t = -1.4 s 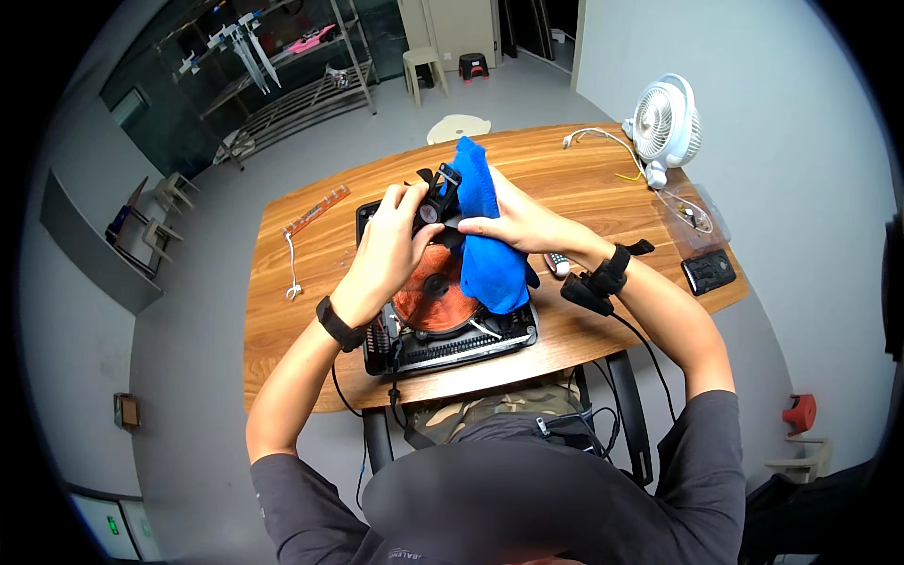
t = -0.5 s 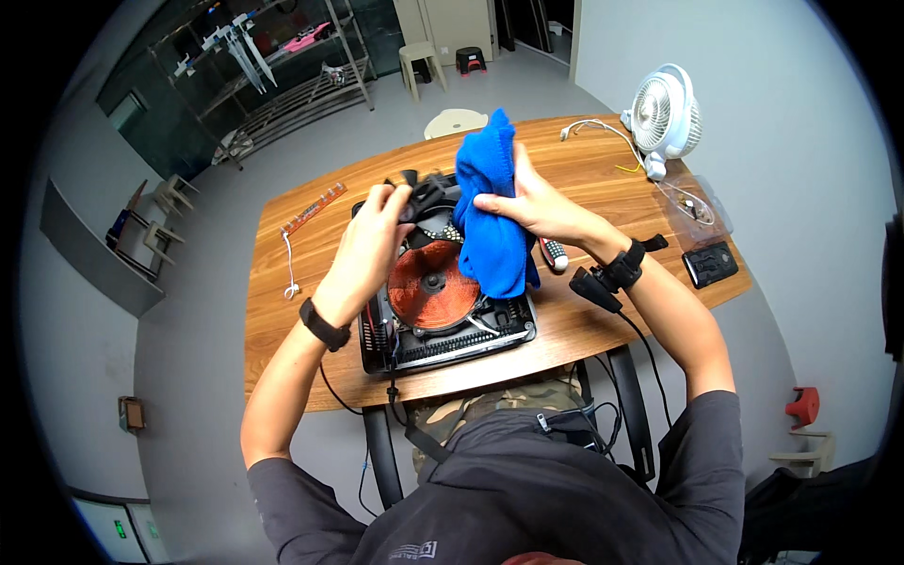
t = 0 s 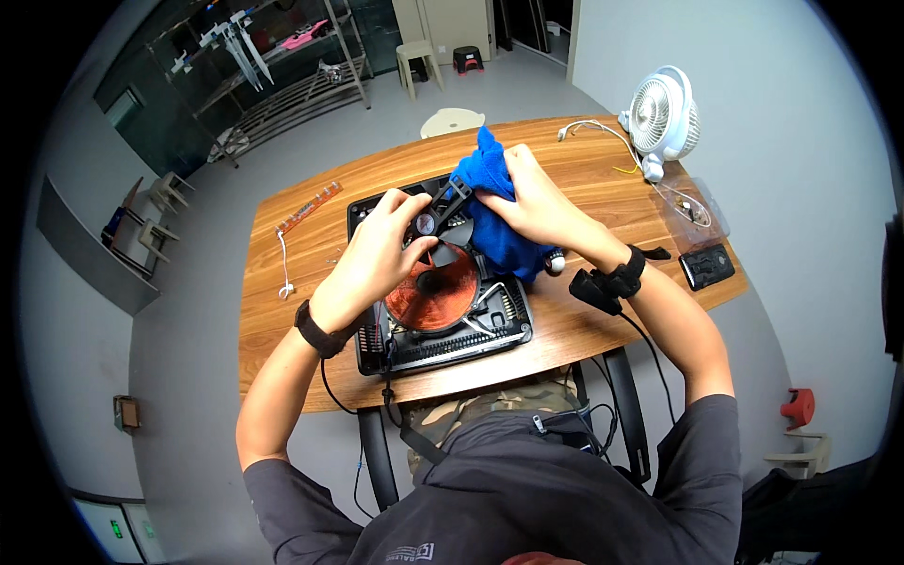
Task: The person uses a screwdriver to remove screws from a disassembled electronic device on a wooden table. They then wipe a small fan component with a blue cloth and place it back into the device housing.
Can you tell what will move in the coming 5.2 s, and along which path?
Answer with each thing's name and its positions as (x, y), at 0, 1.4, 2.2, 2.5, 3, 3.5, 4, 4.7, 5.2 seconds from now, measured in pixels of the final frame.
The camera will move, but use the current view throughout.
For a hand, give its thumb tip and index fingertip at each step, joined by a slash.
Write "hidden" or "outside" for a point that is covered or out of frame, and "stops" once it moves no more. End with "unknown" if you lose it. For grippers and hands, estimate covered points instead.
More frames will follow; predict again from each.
blue cloth: (496, 215) (495, 235) (497, 236) (500, 237) (505, 237) (498, 239) (489, 227) (500, 234) (490, 234)
small black cooling fan: (427, 223) (433, 231) (431, 235) (434, 234) (430, 206) (425, 209) (429, 226) (429, 241) (442, 255)
left hand: (430, 240)/(429, 198) (425, 251)/(435, 212) (421, 254)/(424, 215) (418, 256)/(434, 215) (428, 217)/(387, 172) (420, 211)/(392, 175) (419, 227)/(398, 182) (419, 243)/(405, 194) (442, 260)/(433, 216)
right hand: (483, 200)/(489, 166) (461, 210)/(447, 209) (448, 218)/(447, 215) (452, 224)/(445, 194) (467, 217)/(470, 193) (459, 218)/(460, 199) (470, 195)/(453, 192) (487, 213)/(472, 206) (463, 242)/(456, 229)

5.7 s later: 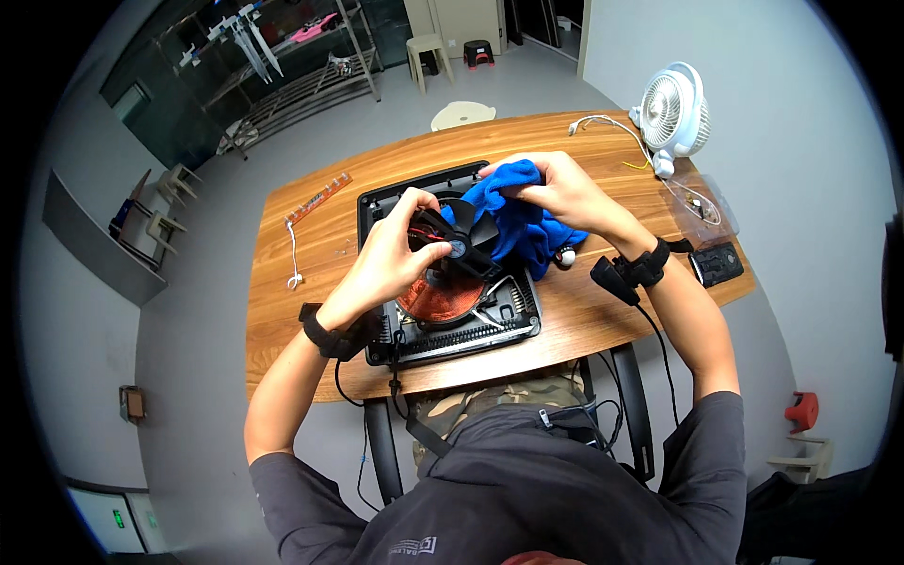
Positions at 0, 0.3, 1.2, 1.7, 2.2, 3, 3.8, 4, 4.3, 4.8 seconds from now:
blue cloth: (524, 216) (492, 230) (522, 210) (508, 220) (515, 215) (526, 215) (573, 139) (613, 110) (624, 98) (586, 187)
small black cooling fan: (458, 247) (455, 250) (467, 208) (468, 243) (471, 232) (465, 230) (430, 214) (423, 213) (415, 213) (405, 221)
left hand: (449, 248)/(439, 212) (450, 251)/(439, 209) (468, 217)/(428, 196) (472, 249)/(444, 177) (467, 227)/(454, 183) (464, 226)/(451, 196) (428, 203)/(410, 193) (416, 200)/(403, 191) (407, 200)/(396, 187) (398, 208)/(387, 196)
right hand: (501, 197)/(480, 178) (473, 231)/(447, 207) (502, 177)/(494, 173) (484, 214)/(465, 190) (491, 189)/(487, 184) (506, 168)/(484, 176) (631, 47)/(613, 57) (677, 8)/(661, 8) (688, 5)/(676, 0) (590, 187)/(579, 160)

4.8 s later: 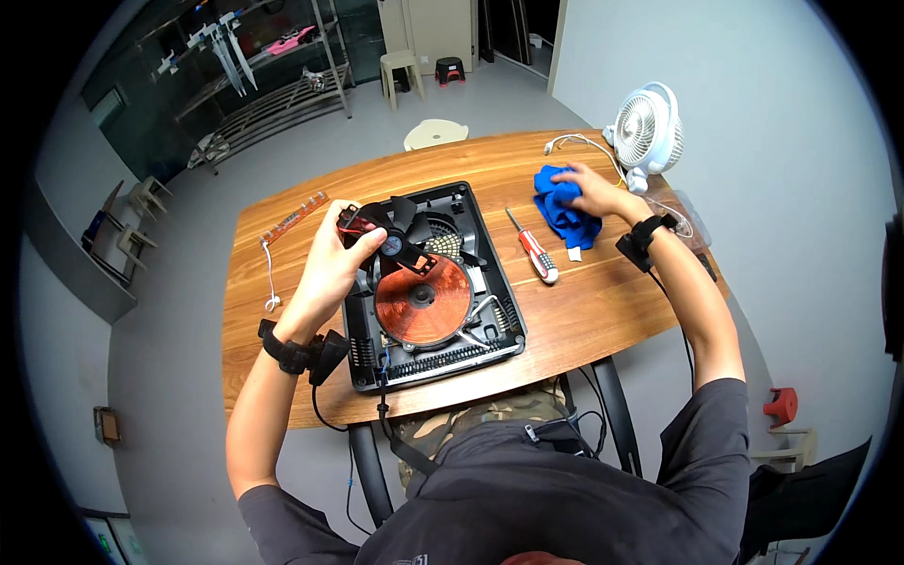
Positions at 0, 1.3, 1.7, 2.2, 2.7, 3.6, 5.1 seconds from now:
small black cooling fan: (390, 243) (391, 218) (398, 211) (417, 221) (420, 224) (424, 239) (428, 239)
left hand: (383, 230)/(371, 217) (374, 208)/(374, 211) (379, 210)/(376, 210) (388, 242)/(384, 215) (391, 244)/(388, 217) (388, 260)/(391, 237) (355, 266)/(353, 262)
right hand: (566, 205)/(555, 179) (418, 253)/(390, 196) (427, 223)/(406, 197) (445, 226)/(437, 202) (449, 230)/(439, 207) (456, 244)/(447, 229) (459, 236)/(454, 227)

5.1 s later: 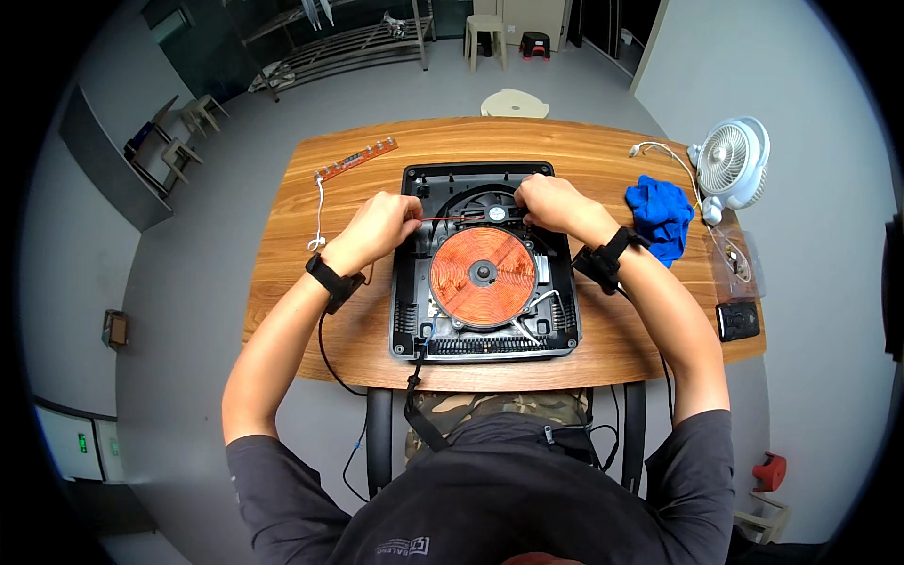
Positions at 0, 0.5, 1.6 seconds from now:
small black cooling fan: (497, 213) (495, 213) (472, 224)
left hand: (414, 224)/(413, 219) (413, 233)/(416, 231) (406, 267)/(405, 258)
right hand: (529, 217)/(525, 207) (528, 220)/(526, 207) (454, 230)/(450, 228)

